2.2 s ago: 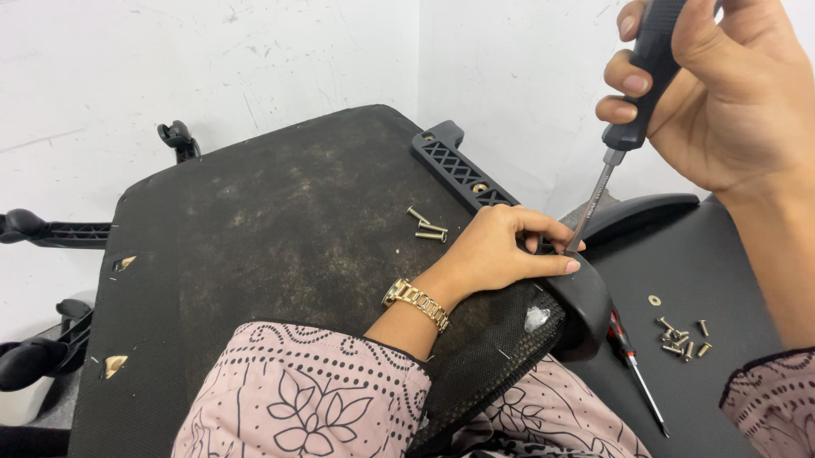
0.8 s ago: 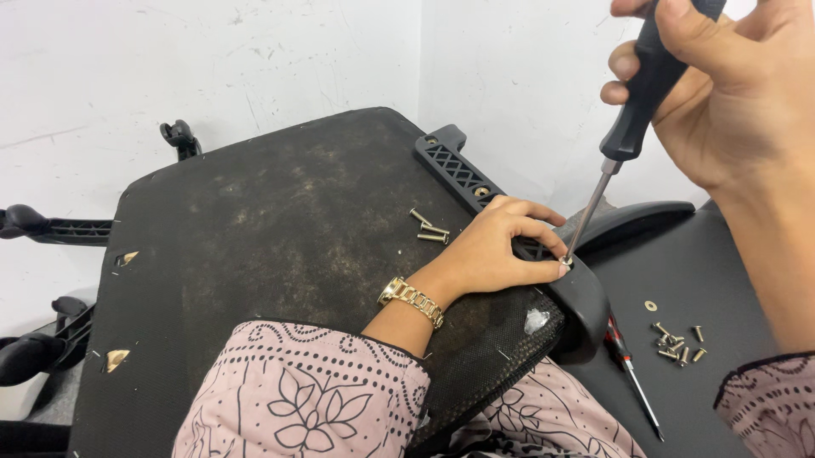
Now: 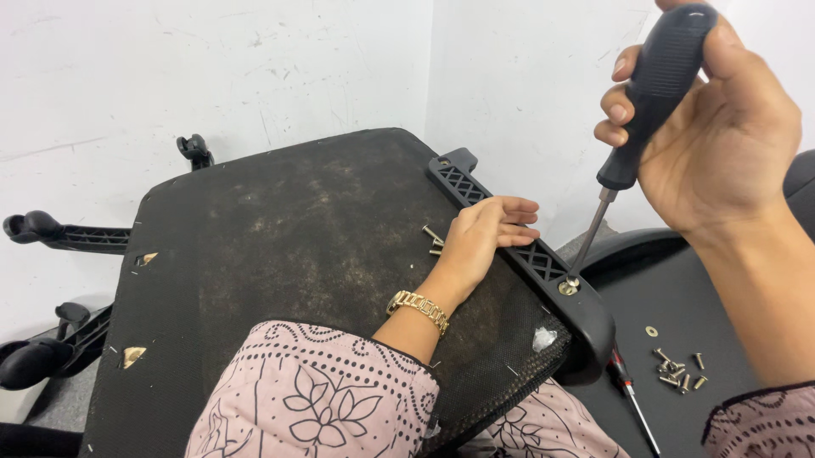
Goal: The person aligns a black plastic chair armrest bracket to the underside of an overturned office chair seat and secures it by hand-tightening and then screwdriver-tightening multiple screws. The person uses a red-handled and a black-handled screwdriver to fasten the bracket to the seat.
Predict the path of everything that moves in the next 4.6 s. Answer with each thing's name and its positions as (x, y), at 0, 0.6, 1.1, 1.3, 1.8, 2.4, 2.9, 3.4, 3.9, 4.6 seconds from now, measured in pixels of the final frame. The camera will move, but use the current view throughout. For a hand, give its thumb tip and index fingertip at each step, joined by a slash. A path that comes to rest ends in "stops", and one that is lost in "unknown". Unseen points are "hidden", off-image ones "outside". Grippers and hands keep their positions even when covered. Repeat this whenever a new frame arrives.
black-handled screwdriver: (621, 163) (623, 162) (617, 159) (615, 162) (619, 163) (650, 141) (671, 134) (633, 154) (628, 157) (626, 161)
left hand: (499, 198)/(533, 208) (495, 205)/(531, 210) (504, 211)/(532, 222) (509, 212)/(534, 226) (510, 213)/(532, 230) (554, 280)/(557, 262) (568, 294)/(563, 278) (572, 294)/(561, 273) (572, 296)/(562, 273) (573, 296)/(569, 273)
right hand: (716, 43)/(670, 38) (722, 31)/(671, 23) (705, 6)/outside (675, 17)/outside (695, 18)/(650, 6) (727, 29)/outside (756, 30)/(738, 34) (670, 50)/(667, 53) (661, 52)/(673, 64) (681, 40)/(673, 55)

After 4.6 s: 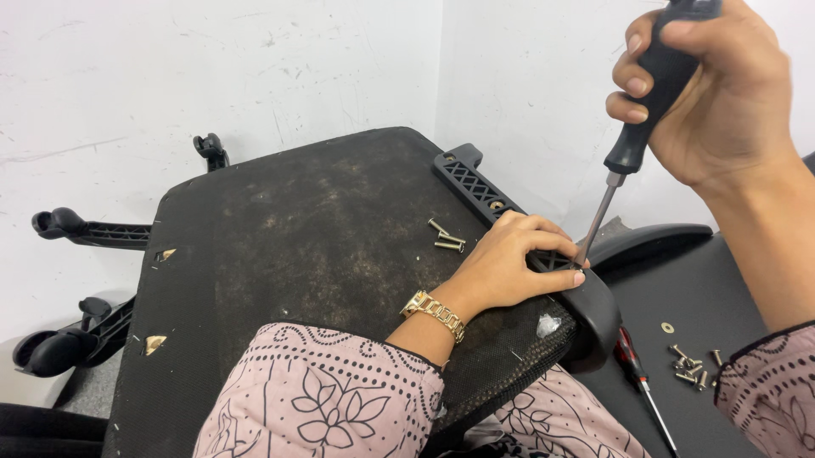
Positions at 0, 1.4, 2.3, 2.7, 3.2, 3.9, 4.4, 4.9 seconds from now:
left hand: (579, 286)/(575, 265) (531, 247)/(556, 243) (528, 251)/(555, 245) (529, 251)/(556, 246) (529, 252)/(556, 247) (560, 260)/(573, 247) (584, 265)/(596, 258) (582, 262)/(595, 257)
right hand: (682, 27)/(675, 42) (692, 25)/outside (688, 12)/(661, 11) (677, 8)/(658, 14) (666, 13)/(668, 18) (677, 19)/(658, 11) outside (681, 5)/outside

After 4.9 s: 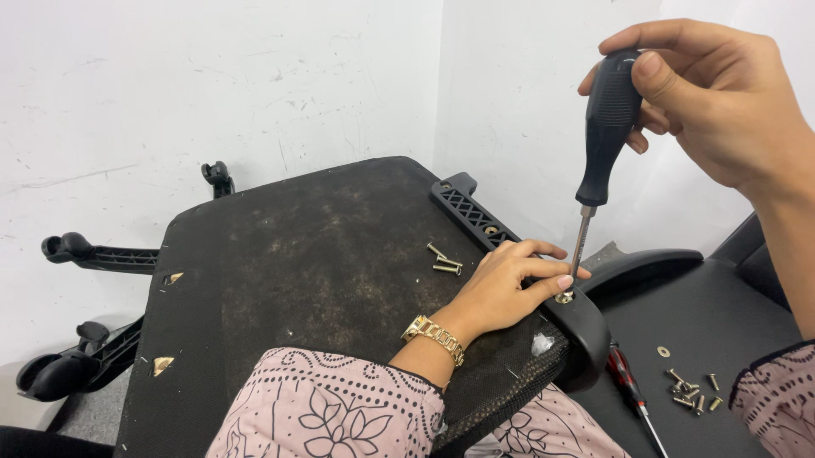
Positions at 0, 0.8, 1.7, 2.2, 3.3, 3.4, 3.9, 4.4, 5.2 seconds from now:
black-handled screwdriver: (595, 182) (590, 183) (597, 179) (600, 183) (605, 179) (612, 170) (606, 181) (599, 182) (597, 181)
left hand: (570, 284)/(583, 279) (569, 283)/(580, 282) (563, 284)/(571, 279) (542, 268)/(569, 266) (566, 278)/(574, 270) (567, 277)/(576, 269) (569, 285)/(575, 278) (565, 282)/(571, 278) (529, 255)/(548, 248)
right hand: (636, 60)/(604, 54) (627, 68)/(599, 57) (599, 92)/(592, 65) (615, 93)/(613, 62) (635, 66)/(636, 52) (638, 55)/(644, 39) (597, 70)/(629, 61) (607, 68)/(624, 61) (616, 93)/(609, 64)

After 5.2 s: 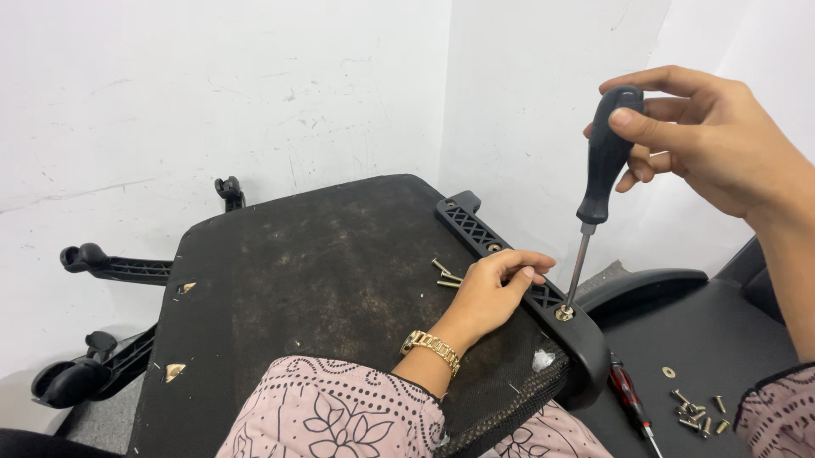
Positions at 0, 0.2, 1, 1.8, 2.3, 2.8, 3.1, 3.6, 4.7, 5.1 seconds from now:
black-handled screwdriver: (596, 201) (595, 202) (609, 205) (627, 203) (646, 267) (598, 293) (582, 292) (579, 291) (646, 203) (637, 193)
black plastic armrest bracket: (514, 272) (514, 272) (514, 272) (514, 272) (514, 272) (549, 273) (542, 273) (538, 274) (530, 262) (530, 262)
silver screw: (565, 310) (568, 313) (583, 318) (580, 303) (580, 303) (580, 303) (580, 303) (580, 303) (581, 296) (582, 303)
left hand: (532, 270)/(551, 264) (526, 269)/(546, 263) (528, 278)/(540, 266) (540, 288)/(550, 280) (532, 281)/(547, 277) (296, 221)/(298, 209) (198, 298)/(154, 335) (188, 322)/(156, 356) (578, 305)/(570, 291) (583, 315)/(578, 297)
right hand: (612, 120)/(606, 93) (601, 120)/(608, 94) (615, 105)/(622, 88) (695, 92)/(649, 85) (562, 211)/(573, 213) (515, 264)/(539, 284) (511, 264)/(530, 282) (509, 264)/(522, 272) (648, 93)/(643, 118) (673, 70)/(666, 107)

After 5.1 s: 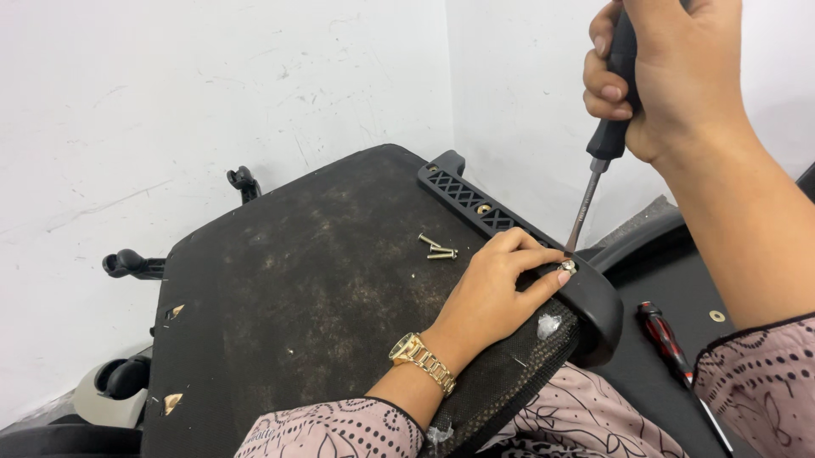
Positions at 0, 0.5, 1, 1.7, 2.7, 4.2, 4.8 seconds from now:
black-handled screwdriver: (609, 134) (587, 141) (587, 145) (568, 146) (585, 146) (604, 131) (589, 138)
left hand: (568, 279)/(565, 259) (567, 282)/(565, 258) (530, 254)/(547, 243) (523, 273)/(525, 252) (513, 259)/(519, 244) (531, 252)/(565, 231) (521, 266)/(569, 243)
right hand: outside/(630, 20) outside/(582, 30) outside/(576, 14) (599, 3)/(557, 4) (590, 13)/(602, 7) outside/(610, 19) outside/(585, 36)

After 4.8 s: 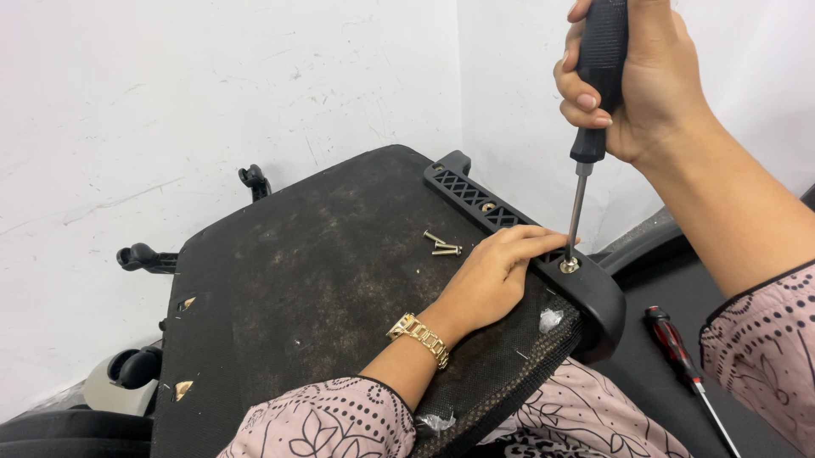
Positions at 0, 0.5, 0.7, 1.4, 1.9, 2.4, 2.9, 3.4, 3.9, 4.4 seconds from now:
left hand: (520, 262)/(568, 241) (523, 265)/(570, 243) (526, 264)/(568, 242) (531, 258)/(566, 242) (526, 254)/(563, 228) (520, 253)/(561, 218) (521, 255)/(566, 227) (520, 260)/(571, 238) (523, 257)/(567, 239) (525, 258)/(560, 218)
right hand: outside/(588, 39) outside/(582, 29) outside/(586, 24) (639, 1)/(635, 13) (602, 22)/outside (624, 23)/(600, 5) (652, 18)/(589, 14) (661, 10)/(587, 14) (661, 17)/(598, 22) (668, 1)/(602, 18)

